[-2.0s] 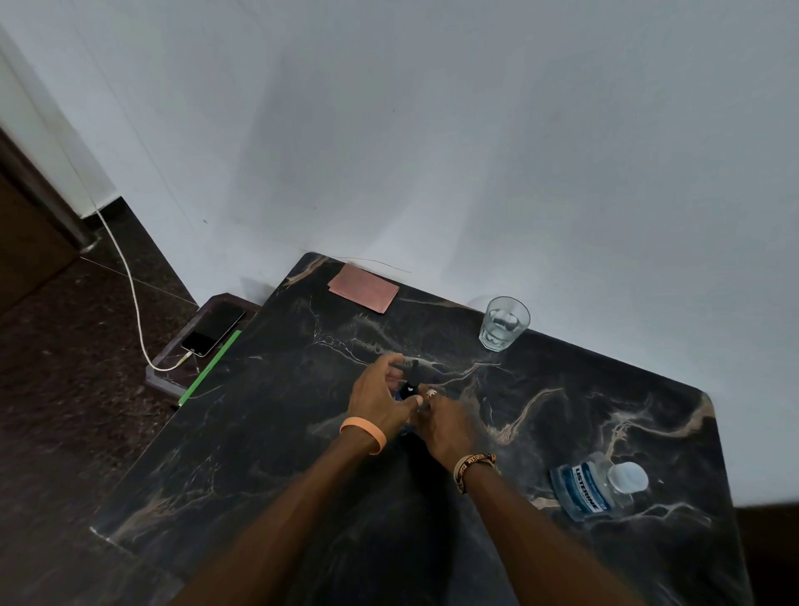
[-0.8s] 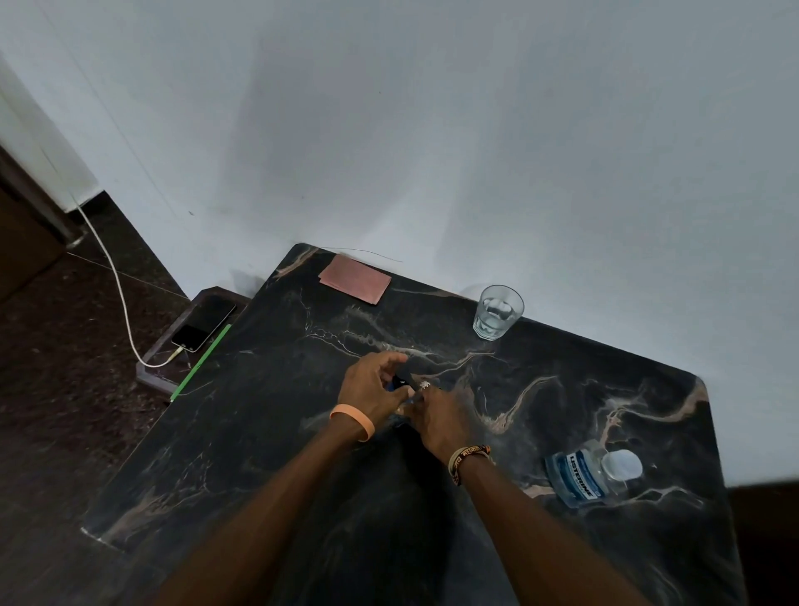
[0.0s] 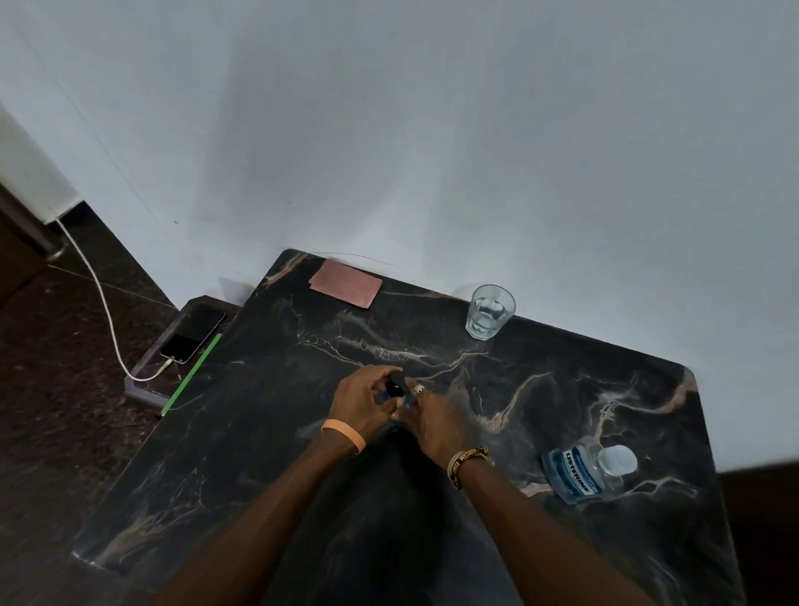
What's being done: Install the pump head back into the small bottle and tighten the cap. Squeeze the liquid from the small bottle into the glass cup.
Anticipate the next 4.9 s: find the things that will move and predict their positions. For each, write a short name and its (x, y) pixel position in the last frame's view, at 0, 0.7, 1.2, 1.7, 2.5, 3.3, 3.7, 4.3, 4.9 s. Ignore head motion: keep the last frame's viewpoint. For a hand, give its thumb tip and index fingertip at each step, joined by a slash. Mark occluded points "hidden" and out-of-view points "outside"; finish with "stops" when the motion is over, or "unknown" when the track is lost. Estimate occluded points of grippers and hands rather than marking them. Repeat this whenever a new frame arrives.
small blue pump bottle: (395, 396) (396, 398) (396, 398) (396, 398) (396, 398) (396, 398) (396, 398) (396, 398) (411, 372)
clear glass cup: (489, 312) (489, 312) (492, 309) (466, 301) (322, 339) (304, 418) stops
left hand: (401, 401)/(398, 371) (430, 312)/(430, 279) (470, 324)/(480, 294) (438, 313)/(456, 285) (315, 364)/(308, 318) (304, 435)/(295, 400) (265, 415)/(273, 375) (384, 394)/(391, 357) (398, 378)/(402, 350)
right hand: (398, 401)/(400, 382) (473, 323)/(530, 298) (470, 320)/(508, 303) (445, 317)/(488, 283) (309, 365)/(345, 311) (298, 450)/(323, 394) (303, 433)/(313, 342) (430, 389)/(418, 355) (395, 389)/(410, 364)

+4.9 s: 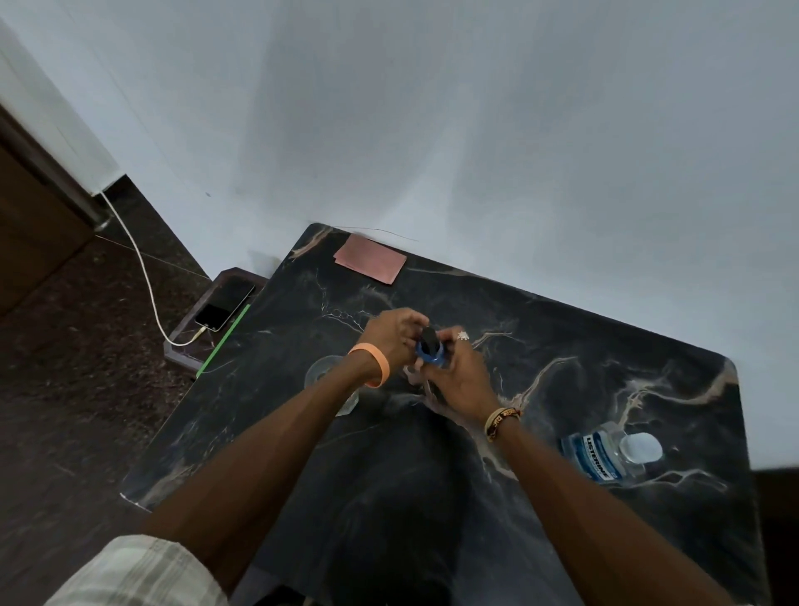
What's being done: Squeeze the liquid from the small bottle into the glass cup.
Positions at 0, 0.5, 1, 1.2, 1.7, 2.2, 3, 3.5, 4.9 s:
small blue pump bottle: (431, 349) (478, 320) (502, 333) (471, 344) (385, 400) (352, 403) (358, 402) (356, 406) (414, 410)
left hand: (417, 354)/(423, 326) (444, 308)/(457, 319) (414, 330)/(418, 312) (381, 345)/(363, 312) (359, 415)/(309, 356) (351, 406)/(310, 363) (349, 406)/(312, 366) (348, 405)/(311, 367) (384, 409)/(399, 389)
right hand: (414, 364)/(430, 340) (455, 314)/(476, 300) (479, 331)/(525, 286) (443, 344)/(495, 285) (365, 423)/(364, 342) (356, 419)/(326, 361) (354, 421)/(337, 351) (351, 425)/(341, 376) (381, 425)/(403, 368)

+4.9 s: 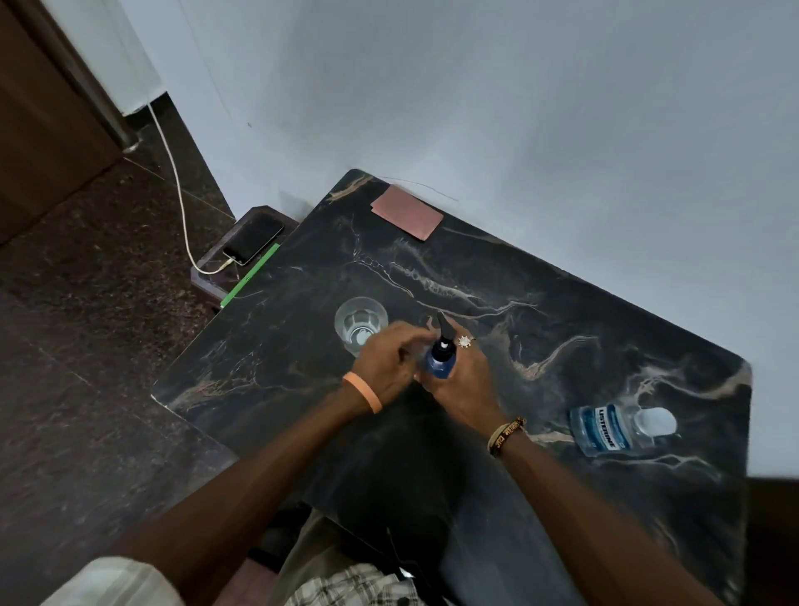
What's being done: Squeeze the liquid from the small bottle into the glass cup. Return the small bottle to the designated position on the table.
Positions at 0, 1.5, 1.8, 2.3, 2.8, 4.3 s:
small blue pump bottle: (439, 359) (477, 403) stops
clear glass cup: (361, 325) (361, 325) (367, 324) (400, 294) (451, 265) (560, 263)
left hand: (413, 351)/(430, 335) (335, 353)/(331, 303) (362, 345)/(359, 309) (385, 318)/(393, 281) (439, 283)/(444, 253) (540, 271)/(551, 245)
right hand: (408, 366)/(434, 317) (359, 369)/(402, 309) (359, 355)/(378, 317) (384, 319)/(418, 290) (434, 291)/(467, 263) (541, 286)/(577, 267)

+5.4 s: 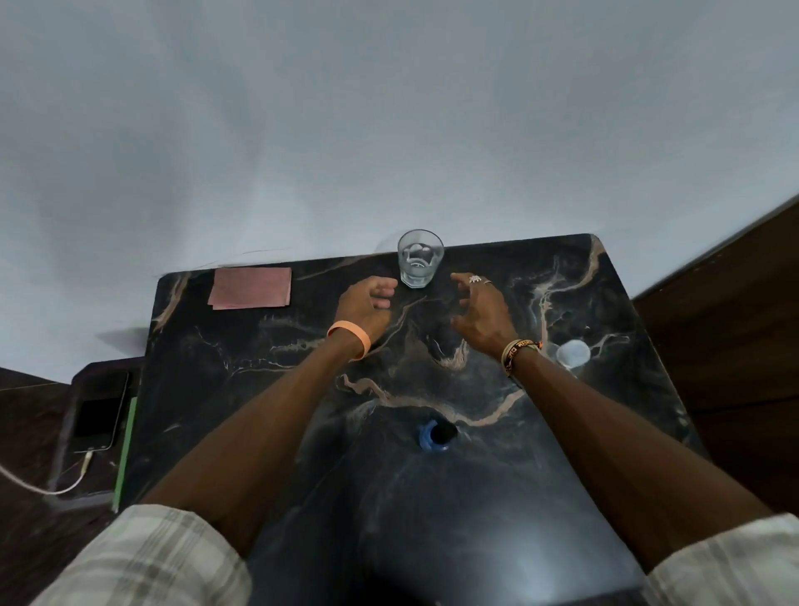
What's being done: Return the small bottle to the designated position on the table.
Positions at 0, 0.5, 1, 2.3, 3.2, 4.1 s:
small blue pump bottle: (437, 435) (437, 435) (438, 440) (434, 353) (397, 307) (350, 268)
left hand: (380, 313)/(394, 287) (383, 404)/(408, 383) (398, 440)/(420, 427) (422, 378)/(428, 348) (384, 325)/(386, 298) (341, 290)/(339, 259)
right hand: (459, 320)/(455, 275) (472, 417)/(451, 388) (436, 479)/(448, 424) (435, 377)/(436, 343) (396, 318)/(401, 289) (353, 277)/(349, 253)

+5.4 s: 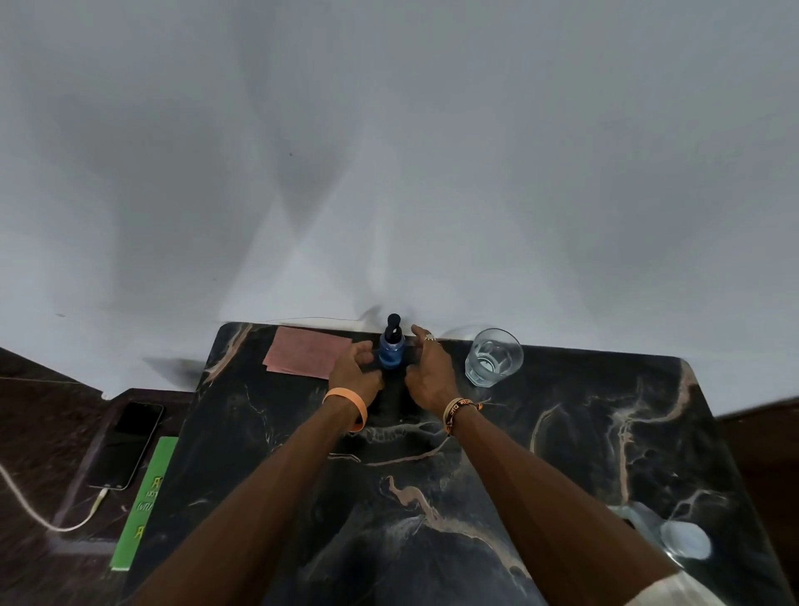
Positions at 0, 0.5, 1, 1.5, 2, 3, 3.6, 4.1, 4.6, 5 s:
Listerine mouthwash bottle: (655, 531) (655, 531) (655, 531) (655, 531) (655, 531) (644, 541) (640, 503) (642, 462) (633, 422) (626, 394)
left hand: (378, 382)/(372, 350) (407, 433)/(420, 419) (475, 481)/(494, 467) (551, 535)/(559, 526) (563, 542)/(587, 543) (603, 553)/(619, 515) (612, 525)/(617, 475) (628, 489)/(624, 441) (630, 457)/(619, 405) (619, 428)/(618, 385)
right hand: (416, 374)/(417, 330) (464, 431)/(456, 386) (540, 513)/(513, 492) outside/(602, 587) outside (655, 583)/(662, 537) (645, 532)/(655, 498) (640, 485)/(652, 456) (630, 442)/(646, 418) (620, 410)/(635, 390)

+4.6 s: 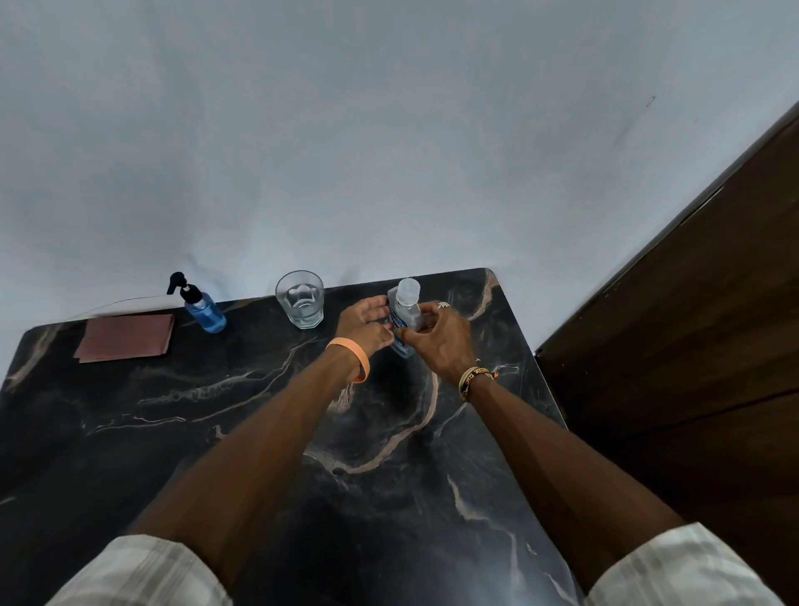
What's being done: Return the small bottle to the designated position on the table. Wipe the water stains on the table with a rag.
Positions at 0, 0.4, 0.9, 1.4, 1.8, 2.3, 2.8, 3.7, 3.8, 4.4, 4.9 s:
Listerine mouthwash bottle: (404, 316) (401, 297) (394, 276) stops
folded pink rag: (125, 337) (125, 337) (125, 337) (125, 337) (125, 337) (125, 337) (125, 337) (125, 337) (128, 331) (133, 357) (256, 400)
left hand: (393, 342)/(389, 305) (387, 322)/(388, 289) (382, 296)/(383, 264) (377, 298)/(379, 267) (376, 298)/(378, 267) (366, 316)/(376, 298) (332, 373)/(336, 353) (73, 351)/(64, 346) (89, 349)/(85, 341) (115, 357)/(111, 364) (246, 403)/(249, 409)
right hand: (399, 332)/(416, 311) (393, 309)/(411, 291) (382, 285)/(403, 273) (379, 283)/(400, 272) (381, 288)/(401, 272) (400, 299)/(433, 279) (359, 334)/(374, 354) (105, 362)/(119, 339) (108, 358)/(119, 335) (120, 391)/(128, 335) (264, 437)/(262, 387)

